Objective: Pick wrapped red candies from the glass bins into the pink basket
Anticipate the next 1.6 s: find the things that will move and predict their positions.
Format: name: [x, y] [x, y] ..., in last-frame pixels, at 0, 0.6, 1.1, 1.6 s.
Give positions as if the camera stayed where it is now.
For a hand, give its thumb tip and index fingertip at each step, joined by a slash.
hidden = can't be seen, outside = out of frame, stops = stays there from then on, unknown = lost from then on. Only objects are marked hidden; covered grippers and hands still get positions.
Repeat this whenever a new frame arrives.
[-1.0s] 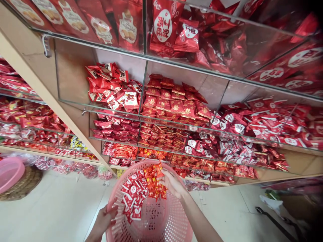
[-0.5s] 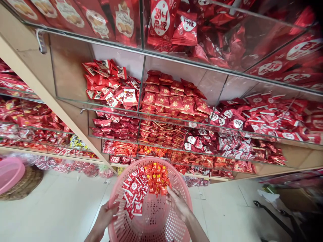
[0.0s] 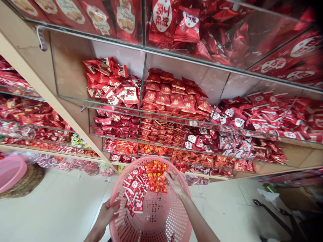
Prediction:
right hand: [164, 173]/[166, 174] [154, 172]/[159, 172] [155, 172]/[157, 175] [156, 172]/[157, 169]

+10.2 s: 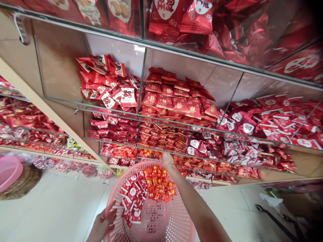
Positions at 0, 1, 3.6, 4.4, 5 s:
handful of red-and-gold wrapped candies: hidden hidden hidden [158, 210] [151, 208]

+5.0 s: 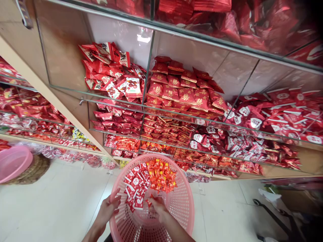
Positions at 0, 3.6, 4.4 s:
pink perforated plastic basket: [152, 200] [152, 193] [151, 199]
right hand: [149, 198]/[151, 200] [160, 152]/[162, 151] [171, 190]/[164, 187]

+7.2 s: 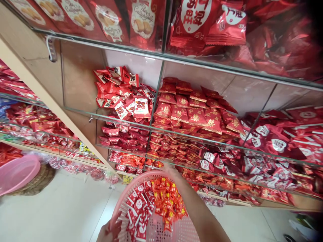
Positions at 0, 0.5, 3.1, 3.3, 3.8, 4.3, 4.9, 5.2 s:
pink perforated plastic basket: [154, 214] [155, 220] [156, 226] [156, 223] [155, 219] [154, 216] [156, 228] [156, 230]
handful of red-and-gold wrapped candies: hidden hidden hidden hidden hidden hidden [181, 185] [179, 204]
right hand: [160, 168]/[160, 164] [173, 183]/[169, 180] [181, 196]/[182, 195] [168, 167]/[170, 168] unknown

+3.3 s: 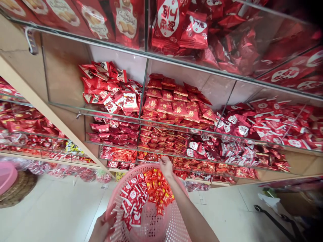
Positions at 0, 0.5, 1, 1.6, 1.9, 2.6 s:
pink perforated plastic basket: [149, 209] [148, 206] [147, 203] [150, 213] [149, 214] [149, 216]
handful of red-and-gold wrapped candies: hidden hidden hidden [170, 173] [169, 190] hidden

